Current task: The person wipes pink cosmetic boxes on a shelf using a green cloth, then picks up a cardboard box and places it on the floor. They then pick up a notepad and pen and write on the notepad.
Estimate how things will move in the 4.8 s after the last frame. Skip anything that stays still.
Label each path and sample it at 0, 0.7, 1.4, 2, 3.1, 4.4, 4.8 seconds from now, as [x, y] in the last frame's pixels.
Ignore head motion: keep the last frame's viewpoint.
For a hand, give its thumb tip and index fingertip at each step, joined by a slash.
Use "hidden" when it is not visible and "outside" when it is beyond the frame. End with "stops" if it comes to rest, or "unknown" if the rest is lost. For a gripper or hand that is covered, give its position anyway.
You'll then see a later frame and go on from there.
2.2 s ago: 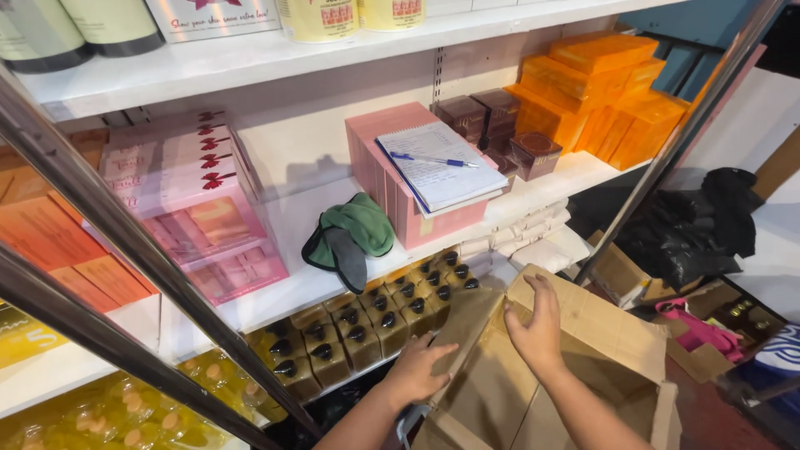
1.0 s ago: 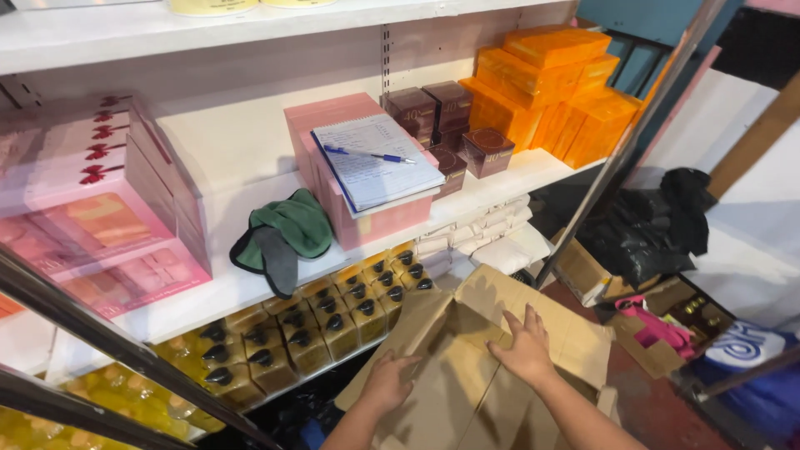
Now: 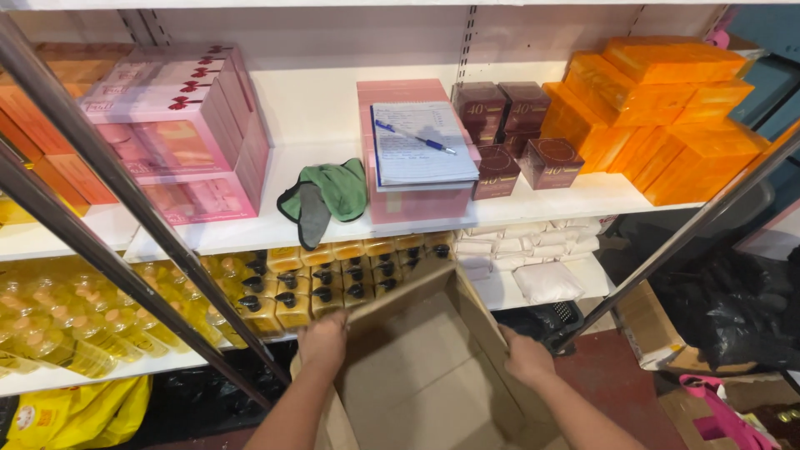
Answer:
open brown cardboard box: [425, 375] [369, 375] [328, 403] [376, 385] [500, 296] [432, 254] [441, 255]
left hand: [344, 327]/[349, 315] [297, 350]/[267, 318] [269, 364]/[248, 332] [279, 376]/[251, 348] [340, 389]/[294, 386] [336, 390]/[296, 420] [341, 393]/[303, 421]
right hand: [512, 355]/[500, 324] [478, 331]/[476, 304] [460, 353]/[457, 318] [460, 326]/[448, 294] [448, 264]/[424, 246] [394, 261]/[372, 247] [391, 260]/[371, 249]

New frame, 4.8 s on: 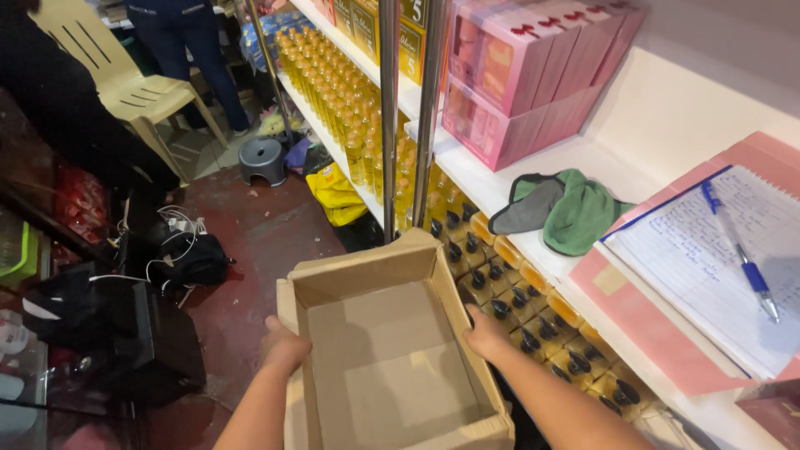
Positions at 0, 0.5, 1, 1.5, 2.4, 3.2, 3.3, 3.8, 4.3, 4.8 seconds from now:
open brown cardboard box: [389, 354] [369, 345] [323, 315] [323, 315] [323, 315] hidden hidden hidden hidden hidden
spiral notepad with handwritten list: [725, 266] [725, 266] [725, 266] [725, 266] [661, 271] [663, 263] [663, 263] [722, 321] outside hidden
blue ballpoint pen: [739, 251] [739, 251] [739, 251] [739, 251] [730, 242] [788, 287] [758, 310] outside hidden hidden
left hand: [305, 345]/[277, 324] [297, 338]/[257, 309] [358, 296]/[338, 241] [491, 218]/[510, 181] [603, 325]/[648, 263] [645, 268]/[652, 248] [647, 270]/[649, 229] [697, 293]/[663, 257] outside unknown
right hand: [466, 331]/[468, 304] [456, 329]/[454, 293] [432, 304]/[443, 262] [602, 269]/[641, 228] [742, 252]/[728, 265] [775, 273]/[751, 243] [767, 285]/[767, 267] outside unknown

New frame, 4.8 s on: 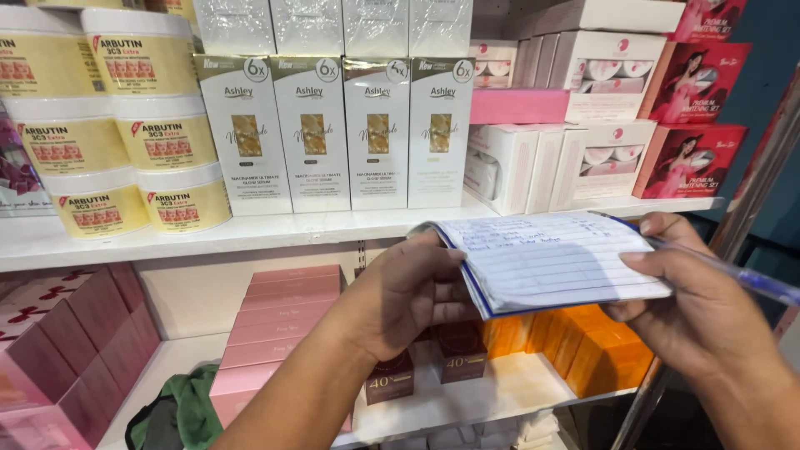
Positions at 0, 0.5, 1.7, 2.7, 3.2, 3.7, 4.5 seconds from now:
spiral notepad with handwritten list: [550, 260] [531, 235] [369, 66] [355, 68] [343, 85] [217, 159] [123, 181]
blue ballpoint pen: [719, 266] [682, 282] [383, 156] [435, 134] [426, 188] [395, 222] [281, 320]
left hand: [461, 249]/[480, 244] [490, 270]/[502, 221] [369, 146]/[363, 120] [357, 151]/[353, 135] [353, 167]/[348, 143] [273, 239]/[277, 210] [255, 251]/[258, 220]
right hand: [632, 257]/[643, 233] [607, 259]/[639, 224] [373, 151]/[370, 133] [412, 133]/[429, 107] [389, 184]/[413, 161] [352, 222]/[386, 189] [259, 311]/[245, 290]

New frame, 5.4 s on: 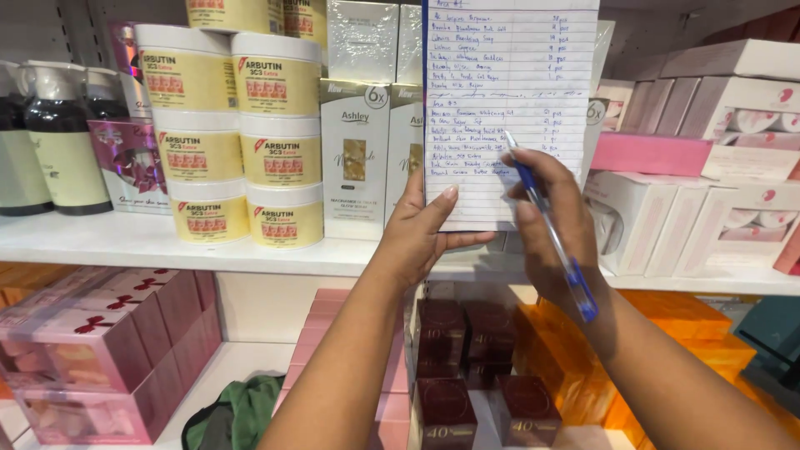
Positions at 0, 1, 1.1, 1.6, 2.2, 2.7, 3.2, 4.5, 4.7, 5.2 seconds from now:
spiral notepad with handwritten list: [509, 106] [511, 120] [511, 120] [509, 124] [511, 127] [509, 129] [497, 127] [508, 125] stops
blue ballpoint pen: [550, 225] [532, 199] [531, 198] [531, 200] [533, 202] [534, 205] [511, 236] [541, 211] [540, 211] [546, 209]
left hand: [453, 191]/[450, 157] [454, 195]/[462, 179] [453, 194]/[462, 178] [452, 198]/[458, 179] [454, 199]/[462, 182] [453, 198]/[461, 180] [450, 194]/[456, 177] [465, 206]/[459, 174] stops
right hand: [518, 208]/[525, 153] [450, 171]/[465, 190] [450, 168]/[464, 188] [449, 171]/[462, 190] [452, 174]/[466, 194] [453, 176]/[467, 194] [462, 176]/[463, 185] [460, 175]/[471, 196] stops

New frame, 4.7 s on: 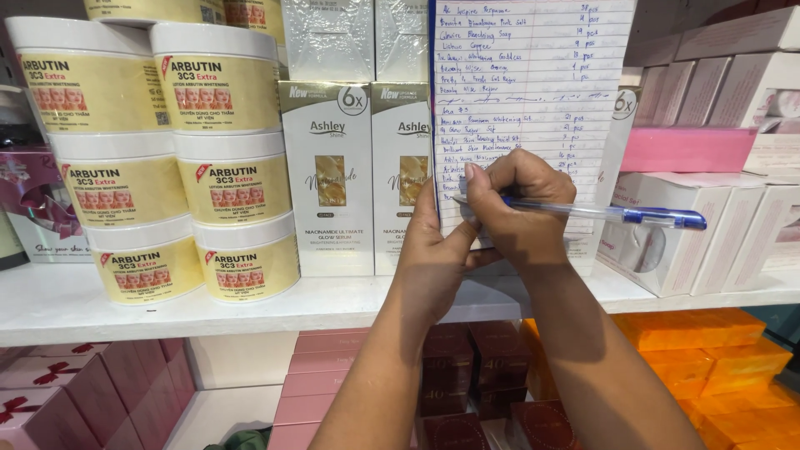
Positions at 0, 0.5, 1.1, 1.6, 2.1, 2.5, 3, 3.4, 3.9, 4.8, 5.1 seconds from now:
blue ballpoint pen: [579, 210] [586, 207] [586, 211] [598, 210] [590, 212] [602, 205] [598, 211] stops
right hand: [471, 173]/[487, 196] [473, 173]/[488, 196] [476, 174]/[492, 197] [499, 163]/[513, 190] [484, 171]/[499, 193] [491, 168]/[507, 193] [491, 169]/[506, 192] [491, 169]/[506, 194] [492, 172]/[511, 198] stops

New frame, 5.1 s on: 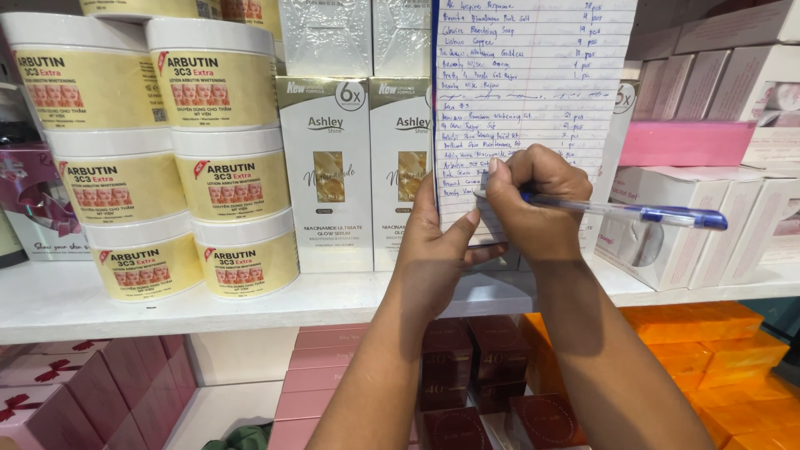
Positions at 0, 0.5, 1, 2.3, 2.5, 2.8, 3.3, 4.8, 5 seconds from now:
spiral notepad with handwritten list: [529, 103] [530, 104] [536, 103] [555, 206] [612, 210] [709, 222] outside outside outside
blue ballpoint pen: [599, 207] [599, 209] [617, 207] outside outside outside outside outside outside
left hand: [475, 210]/[460, 164] [474, 212]/[457, 163] [477, 211]/[460, 163] [533, 354]/[537, 260] [591, 380]/[594, 278] [735, 427]/[694, 301] outside outside outside
right hand: [495, 167]/[511, 193] [496, 164]/[514, 191] [510, 164]/[524, 192] [677, 330]/[750, 297] outside/[788, 299] outside outside outside outside

